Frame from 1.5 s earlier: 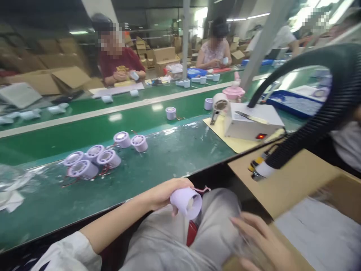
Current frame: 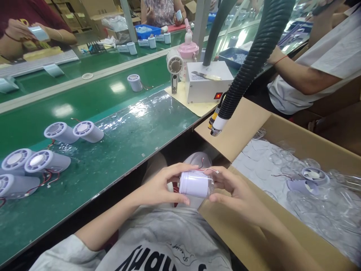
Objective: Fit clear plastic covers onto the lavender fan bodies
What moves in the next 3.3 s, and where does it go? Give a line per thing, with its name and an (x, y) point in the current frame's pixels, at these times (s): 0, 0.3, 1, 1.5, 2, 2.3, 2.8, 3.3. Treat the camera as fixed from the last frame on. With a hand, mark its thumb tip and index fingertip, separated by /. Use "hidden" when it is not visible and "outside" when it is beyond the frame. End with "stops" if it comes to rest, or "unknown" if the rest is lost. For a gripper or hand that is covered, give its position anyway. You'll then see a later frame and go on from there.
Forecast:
lavender fan body: (193, 184) (194, 185) (195, 187) (210, 146) (202, 150) (202, 172) (199, 183) (203, 187)
clear plastic cover: (201, 184) (200, 185) (200, 187) (213, 149) (207, 153) (207, 172) (204, 184) (205, 187)
left hand: (191, 207)/(198, 167) (191, 209)/(200, 169) (189, 210)/(199, 169) (212, 150)/(215, 129) (202, 158)/(208, 138) (198, 187)/(207, 161) (202, 199)/(204, 168) (198, 206)/(204, 166)
right hand: (207, 194)/(203, 175) (208, 189)/(203, 175) (208, 171)/(199, 183) (218, 146)/(204, 148) (213, 146)/(201, 152) (213, 159)/(205, 176) (215, 181)/(209, 175) (215, 198)/(209, 176)

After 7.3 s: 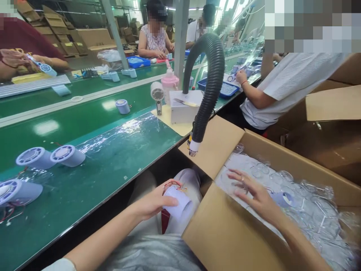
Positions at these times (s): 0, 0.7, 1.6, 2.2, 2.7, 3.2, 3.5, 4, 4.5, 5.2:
lavender fan body: (178, 202) (166, 214) (171, 206) (180, 176) (189, 161) (184, 210) (180, 214) (177, 216) (178, 219) (191, 167)
clear plastic cover: (240, 187) (186, 203) (183, 205) (187, 177) (193, 165) (191, 212) (189, 215) (186, 216) (187, 220) (194, 173)
left hand: (180, 205)/(181, 185) (177, 232)/(180, 177) (176, 216)/(179, 187) (181, 181)/(183, 162) (188, 168)/(190, 152) (180, 238)/(190, 193) (177, 242)/(189, 197) (175, 244)/(186, 197) (174, 247)/(186, 201) (187, 177)/(194, 154)
right hand: (233, 189)/(226, 177) (192, 219)/(184, 218) (186, 222)/(182, 201) (187, 188)/(191, 173) (191, 173)/(196, 163) (196, 230)/(195, 205) (193, 230)/(192, 204) (196, 210)/(190, 204) (193, 196)/(185, 221) (198, 163)/(187, 167)

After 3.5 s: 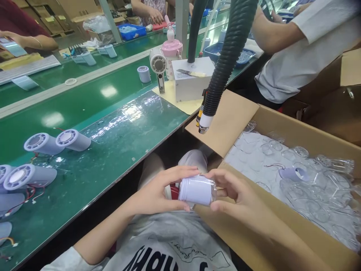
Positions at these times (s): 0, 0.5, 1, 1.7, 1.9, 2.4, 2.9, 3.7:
lavender fan body: (196, 190) (194, 191) (195, 194) (196, 147) (192, 151) (192, 176) (195, 188) (197, 192)
clear plastic cover: (202, 190) (200, 192) (200, 194) (201, 152) (201, 156) (200, 177) (199, 188) (199, 192)
left hand: (190, 215)/(201, 173) (189, 216)/(199, 174) (189, 219)/(199, 178) (197, 155)/(203, 132) (193, 161)/(198, 139) (191, 191)/(197, 163) (191, 205)/(196, 166) (186, 208)/(188, 163)
right hand: (207, 204)/(205, 180) (210, 186)/(202, 181) (205, 172)/(197, 196) (206, 142)/(195, 146) (206, 143)/(195, 151) (205, 160)/(203, 193) (205, 205)/(201, 175) (208, 208)/(201, 174)

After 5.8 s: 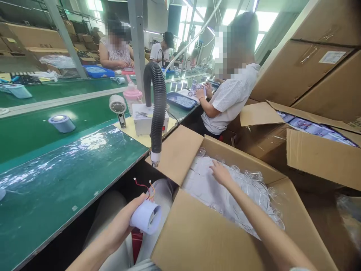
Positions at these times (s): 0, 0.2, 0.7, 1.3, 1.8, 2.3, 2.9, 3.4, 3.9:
lavender fan body: hidden (142, 217) (149, 235) (141, 242) (150, 220) (151, 219) (154, 227) (155, 229) (156, 232)
clear plastic cover: hidden hidden (177, 215) (156, 211) (149, 222) (146, 225) (142, 234) (144, 235) (144, 237)
right hand: (203, 169)/(203, 168) (213, 168)/(214, 168) (182, 214)/(170, 200) (162, 219)/(146, 212) (150, 219)/(151, 235) (151, 238)/(142, 220) (148, 249)/(144, 220) (149, 239)/(148, 219) (150, 216)/(150, 229)

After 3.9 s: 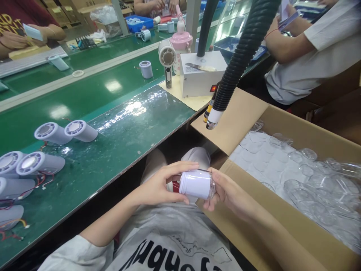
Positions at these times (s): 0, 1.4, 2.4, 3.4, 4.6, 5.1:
lavender fan body: (196, 184) (198, 144) (199, 175) (197, 188) hidden (102, 86)
clear plastic cover: (201, 185) (202, 146) (201, 176) (198, 189) hidden (102, 86)
left hand: (188, 206)/(199, 167) (198, 154)/(202, 132) (192, 190)/(199, 158) (178, 173)/(184, 169) unknown
right hand: (210, 170)/(202, 181) (207, 139)/(196, 149) (208, 184)/(202, 164) (199, 204)/(202, 182) (255, 122)/(258, 118) unknown

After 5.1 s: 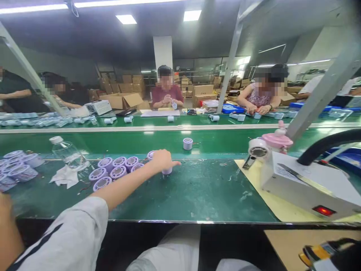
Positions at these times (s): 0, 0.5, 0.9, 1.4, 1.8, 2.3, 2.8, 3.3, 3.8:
lavender fan body: (166, 167) (211, 250) outside outside outside outside outside outside outside
left hand: (177, 156)/(172, 154) (211, 221)/(220, 243) outside outside outside outside outside outside outside

